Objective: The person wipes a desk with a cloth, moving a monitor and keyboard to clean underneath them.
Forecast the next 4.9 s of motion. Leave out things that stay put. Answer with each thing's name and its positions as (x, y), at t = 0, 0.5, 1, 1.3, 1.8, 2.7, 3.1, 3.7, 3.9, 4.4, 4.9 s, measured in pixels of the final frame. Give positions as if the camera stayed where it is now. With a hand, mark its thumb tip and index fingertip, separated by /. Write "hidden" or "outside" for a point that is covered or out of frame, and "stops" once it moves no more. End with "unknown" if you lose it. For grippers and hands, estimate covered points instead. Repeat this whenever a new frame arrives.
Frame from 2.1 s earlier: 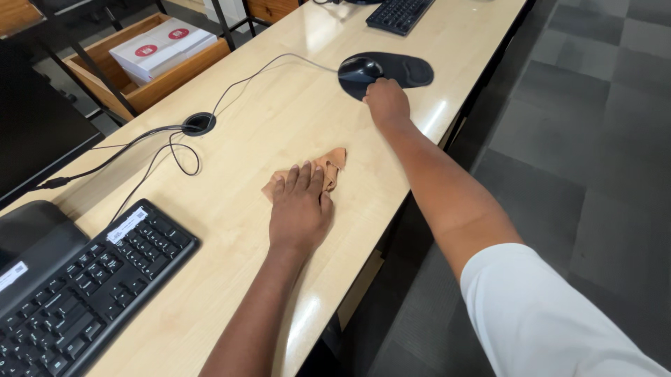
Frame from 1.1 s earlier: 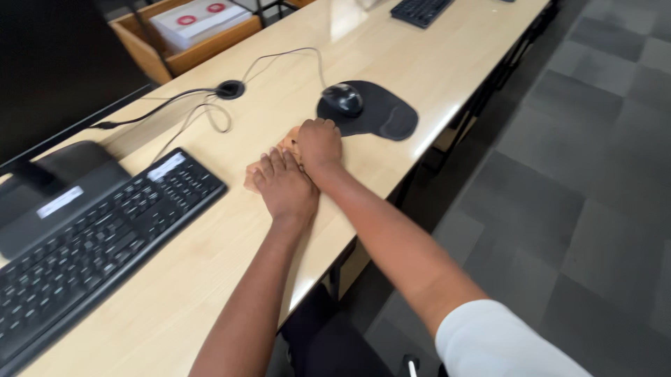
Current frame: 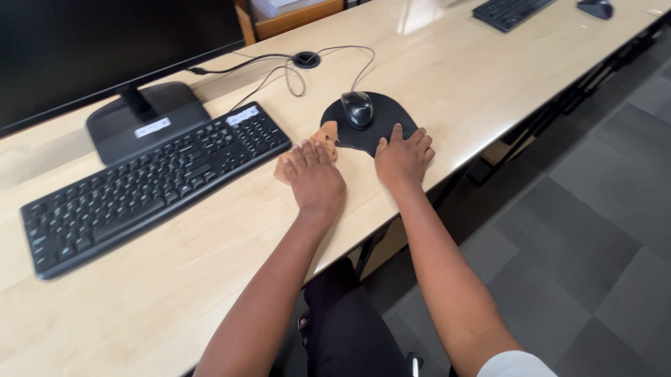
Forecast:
orange cleaning cloth: (312, 148) (304, 169) (299, 167) (291, 176) (246, 231) (355, 206) (196, 289) (73, 370) (188, 337) (202, 294) (363, 229)
black mouse pad with wrist rest: (373, 124) (337, 124) (335, 154) stops
black wired mouse: (358, 109) (322, 111) (311, 111) (318, 123) (326, 156) stops
left hand: (328, 168)/(315, 143) (318, 185)/(306, 163) (316, 187)/(304, 163) (309, 196)/(296, 171) (234, 266)/(231, 242) (183, 307)/(144, 285) (147, 326)/(123, 304) (112, 345)/(106, 317) (115, 356)/(91, 333) (128, 352)/(102, 329) (125, 351)/(102, 325)
right hand: (384, 142)/(401, 127) (341, 132)/(365, 118) (319, 127)/(331, 83) (326, 138)/(329, 99) (236, 265)/(236, 228) (320, 220)/(324, 191) (184, 334)/(166, 303) outside/(59, 355) outside/(172, 360) (184, 336)/(186, 294) (330, 249)/(341, 215)

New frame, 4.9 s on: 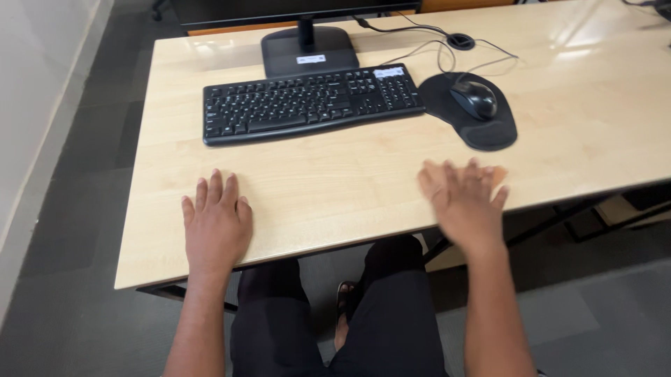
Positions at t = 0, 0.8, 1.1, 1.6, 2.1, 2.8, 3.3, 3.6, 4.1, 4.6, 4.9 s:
orange cleaning cloth: (461, 178) (540, 144) (462, 169) (323, 179) (333, 157) (327, 187) (323, 173) (372, 176) (330, 180) (253, 225) (127, 233)
left hand: (244, 198)/(230, 175) (318, 185)/(301, 162) (323, 180)/(305, 161) (274, 167)/(292, 162) (269, 165)/(286, 160) (270, 171)/(282, 164) (279, 169)/(285, 164) (285, 170)/(288, 167) (301, 185)/(295, 159) (318, 182)/(308, 159) (328, 175)/(317, 149)
right hand: (427, 183)/(442, 163) (507, 145)/(522, 132) (442, 177)/(450, 156) (314, 197)/(325, 182) (341, 166)/(348, 159) (319, 208)/(325, 173) (313, 191)/(324, 162) (359, 195)/(352, 176) (319, 197)/(320, 175) (271, 230)/(264, 197) (135, 265)/(117, 224)

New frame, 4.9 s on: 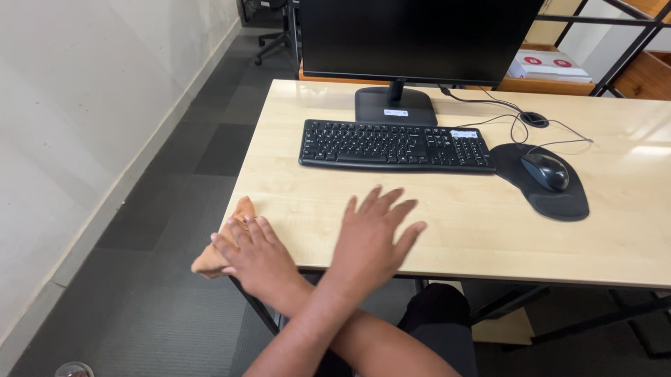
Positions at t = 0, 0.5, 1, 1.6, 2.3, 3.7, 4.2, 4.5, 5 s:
orange cleaning cloth: (224, 241) (416, 266) (234, 248) (227, 247) (272, 168) (289, 163) (320, 239) (347, 281) (370, 318)
left hand: (417, 227)/(408, 201) (320, 233)/(311, 216) (363, 248)/(355, 224) (258, 248)/(237, 246) (289, 180)/(258, 169) (292, 183)/(284, 161) (326, 242)/(324, 230) (345, 292)/(345, 261) (371, 326)/(362, 303)
right hand: (223, 271)/(219, 232) (408, 291)/(399, 248) (226, 279)/(227, 240) (260, 262)/(262, 224) (323, 253)/(326, 225) (327, 250)/(332, 223) (328, 268)/(334, 228) (350, 303)/(354, 277) (377, 322)/(375, 310)

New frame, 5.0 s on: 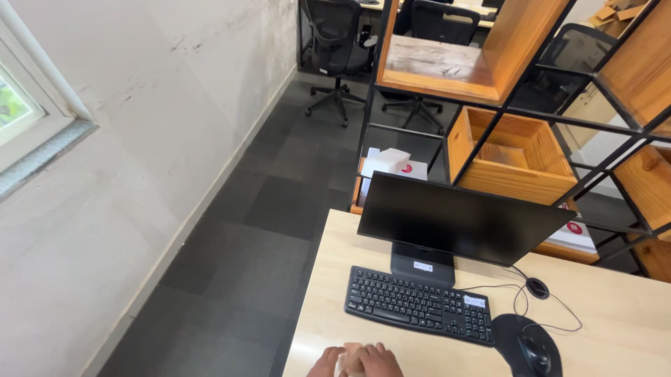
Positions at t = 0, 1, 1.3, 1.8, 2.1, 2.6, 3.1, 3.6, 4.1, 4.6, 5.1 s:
orange cleaning cloth: (350, 358) (312, 348) (310, 338) (306, 252) (294, 190) (298, 137) (303, 109) (316, 71) (304, 34) (293, 12) outside
left hand: (350, 367)/(345, 343) (307, 355)/(309, 341) (301, 331)/(307, 325) (291, 236)/(296, 212) (286, 185)/(291, 163) (282, 142)/(285, 124) (290, 116)/(291, 97) (306, 80)/(306, 64) (293, 40)/(299, 30) (286, 20)/(288, 1) (291, 4)/outside
right hand: (356, 363)/(357, 351) (325, 352)/(328, 346) (321, 345)/(322, 336) (315, 256)/(313, 251) (303, 194)/(302, 186) (303, 139)/(304, 130) (307, 108)/(310, 105) (319, 71)/(322, 68) (305, 34)/(307, 30) (296, 11)/(296, 6) outside

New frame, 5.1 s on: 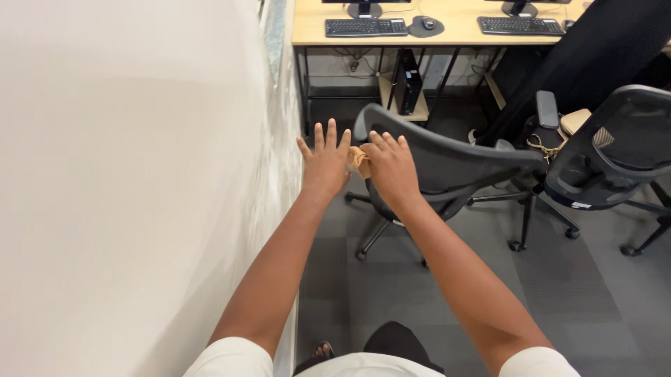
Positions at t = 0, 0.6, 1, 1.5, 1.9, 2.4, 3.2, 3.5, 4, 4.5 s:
orange cleaning cloth: (360, 161) (355, 65) (356, 30) outside outside outside outside outside outside (329, 7)
left hand: (345, 175)/(347, 130) (350, 63)/(350, 61) (350, 18)/(348, 18) outside outside outside outside outside outside (323, 11)/(328, 7)
right hand: (370, 157)/(364, 145) (360, 65)/(359, 53) (354, 50)/(360, 25) (354, 1)/outside outside outside outside outside outside (337, 3)/(332, 4)

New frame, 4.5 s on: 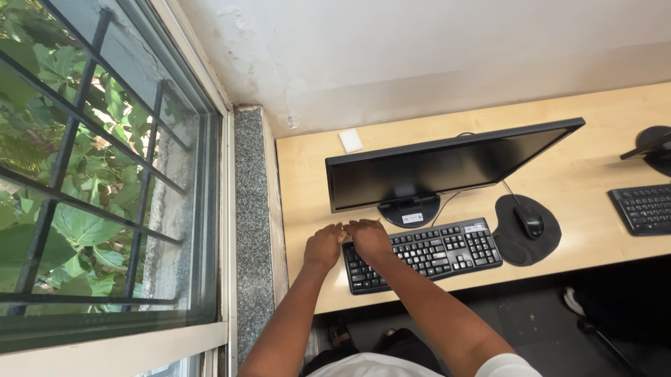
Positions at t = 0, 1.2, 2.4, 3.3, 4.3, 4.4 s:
orange cleaning cloth: (344, 235) (347, 250) (360, 218) (352, 203) (359, 190) (357, 194)
black monitor with round base: (438, 169) (448, 171) (447, 155) (429, 148) stops
left hand: (333, 240)/(340, 226) (347, 186)/(346, 182) (359, 122)/(358, 121) (332, 220)/(326, 204) stops
right hand: (358, 234)/(348, 231) (339, 267)/(332, 251) (336, 230)/(341, 211) (337, 216)/(337, 195) (344, 205)/(347, 183) (343, 208)/(344, 186)

